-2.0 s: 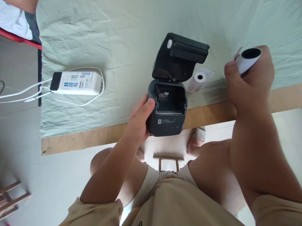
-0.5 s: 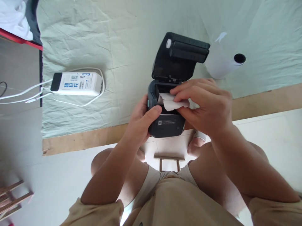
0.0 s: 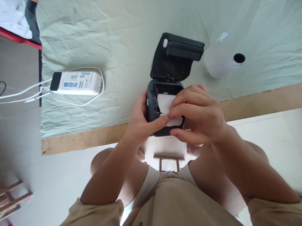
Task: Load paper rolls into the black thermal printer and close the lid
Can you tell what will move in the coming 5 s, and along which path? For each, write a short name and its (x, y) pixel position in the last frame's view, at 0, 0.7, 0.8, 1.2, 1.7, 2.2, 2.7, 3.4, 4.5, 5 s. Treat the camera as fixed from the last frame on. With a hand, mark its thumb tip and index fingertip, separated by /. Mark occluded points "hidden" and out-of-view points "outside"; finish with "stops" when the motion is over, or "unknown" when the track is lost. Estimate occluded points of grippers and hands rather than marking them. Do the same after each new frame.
black thermal printer: (166, 107) (167, 107) (167, 107) (167, 107) (165, 106) (168, 108) (172, 112) (167, 107) stops
white paper roll with narrow core: (168, 105) (173, 120) (173, 120) (171, 119) (169, 118) (172, 104) (175, 109) (194, 80) stops
left hand: (170, 117)/(159, 91) (168, 116)/(157, 90) (164, 112)/(158, 89) (159, 101)/(158, 90) (145, 94)/(151, 101) (151, 92)/(155, 101) (165, 103)/(169, 98) (152, 98)/(161, 94) (153, 98)/(162, 95) (154, 99)/(162, 94)
right hand: (168, 123)/(173, 120) (193, 87)/(186, 77) (181, 95)/(175, 79) (171, 107)/(171, 79) (178, 107)/(183, 90) (203, 84)/(206, 87) (179, 112)/(170, 97) (186, 90)/(189, 77) (218, 78)/(225, 61) (215, 79)/(222, 55)

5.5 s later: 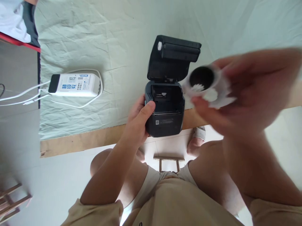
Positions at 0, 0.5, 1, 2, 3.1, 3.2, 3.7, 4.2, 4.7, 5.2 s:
thin paper roll with wide black core: (206, 86) (168, 108) (167, 108) (167, 121) (170, 110) (170, 107) (174, 111) (233, 64) (215, 74) (218, 67)
left hand: (153, 99)/(159, 96) (155, 98)/(158, 94) (169, 121)/(150, 85) (148, 98)/(158, 95) (150, 94)/(154, 102) (150, 95)/(154, 102) (158, 99)/(165, 96) (151, 97)/(160, 94) stops
right hand: (192, 95)/(203, 76) (176, 110)/(175, 115) (184, 103)/(187, 87) (170, 103)/(195, 108) (190, 94)/(207, 98) (200, 88)/(215, 93) (177, 112)/(171, 100) (200, 80)/(195, 72) (203, 82)/(208, 63) (186, 92)/(184, 76)

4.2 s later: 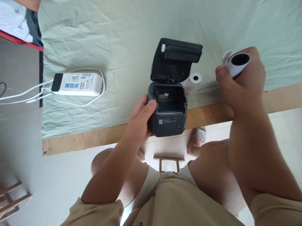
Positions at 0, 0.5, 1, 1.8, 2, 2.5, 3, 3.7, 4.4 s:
white paper roll with narrow core: (193, 82) (193, 82) (193, 83) (169, 101) (170, 108) (171, 108) (174, 122) (172, 120) (172, 106)
thin paper roll with wide black core: (235, 65) (218, 74) (221, 68) stops
left hand: (153, 97)/(162, 94) (153, 98)/(162, 94) (152, 98)/(162, 94) (155, 98)/(162, 96) (158, 100)/(161, 96) (173, 119)/(155, 85) (171, 118)/(156, 87) (149, 94)/(158, 96) (147, 93)/(160, 95)
right hand: (202, 80)/(197, 72) (206, 82)/(210, 64) (188, 92)/(186, 76) (178, 99)/(179, 107) (176, 113)/(178, 122) (192, 89)/(203, 57) (175, 104)/(171, 83) (176, 105)/(171, 83) (196, 91)/(203, 88)

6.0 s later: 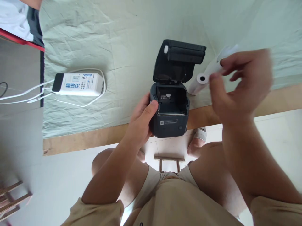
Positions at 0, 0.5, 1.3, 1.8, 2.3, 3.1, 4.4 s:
thin paper roll with wide black core: (215, 67) (218, 71) (218, 71) (187, 91) (170, 106) (175, 119) (167, 118)
left hand: (154, 97)/(163, 93) (154, 98)/(164, 93) (154, 98)/(164, 94) (160, 99)/(163, 92) (166, 111)/(163, 92) (172, 121)/(158, 92) (142, 94)/(150, 103)
right hand: (208, 80)/(216, 68) (208, 81)/(215, 67) (210, 82)/(215, 58) (193, 97)/(194, 83) (176, 112)/(175, 116) (179, 104)/(203, 116) (172, 119)/(198, 107)

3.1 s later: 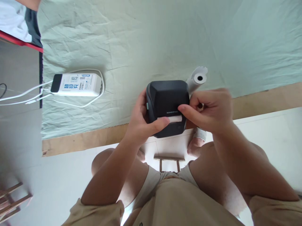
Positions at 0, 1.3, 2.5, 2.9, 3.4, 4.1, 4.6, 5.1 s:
white paper roll with narrow core: (197, 80) (197, 80) (197, 80) (197, 80) (197, 80) (197, 82) (197, 83) (180, 96)
thin paper roll with wide black core: (174, 119) (165, 118) hidden (245, 62) (223, 66) stops
left hand: (171, 121)/(157, 92) (141, 94)/(149, 103) (153, 98)/(162, 92) (150, 99)/(160, 92) (150, 99)/(161, 92) (152, 100)/(161, 93) stops
right hand: (178, 104)/(202, 115) (171, 118)/(197, 106) (219, 78)/(224, 56) (218, 66)/(229, 65) (211, 78)/(222, 59) (192, 92)/(192, 74) (190, 92)/(188, 73) (183, 102)/(178, 94)

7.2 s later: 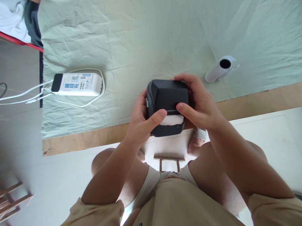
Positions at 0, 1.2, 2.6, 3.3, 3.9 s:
white paper roll with narrow core: (173, 120) (170, 120) (172, 104) (212, 79) (194, 80)
left hand: (165, 113)/(155, 89) (165, 111)/(156, 90) (146, 92)/(156, 92) (155, 97)/(159, 90) (153, 98)/(157, 89)
right hand: (173, 107)/(171, 81) (171, 108)/(171, 84) (198, 84)/(205, 83) (200, 89)/(199, 70) (186, 91)/(193, 71)

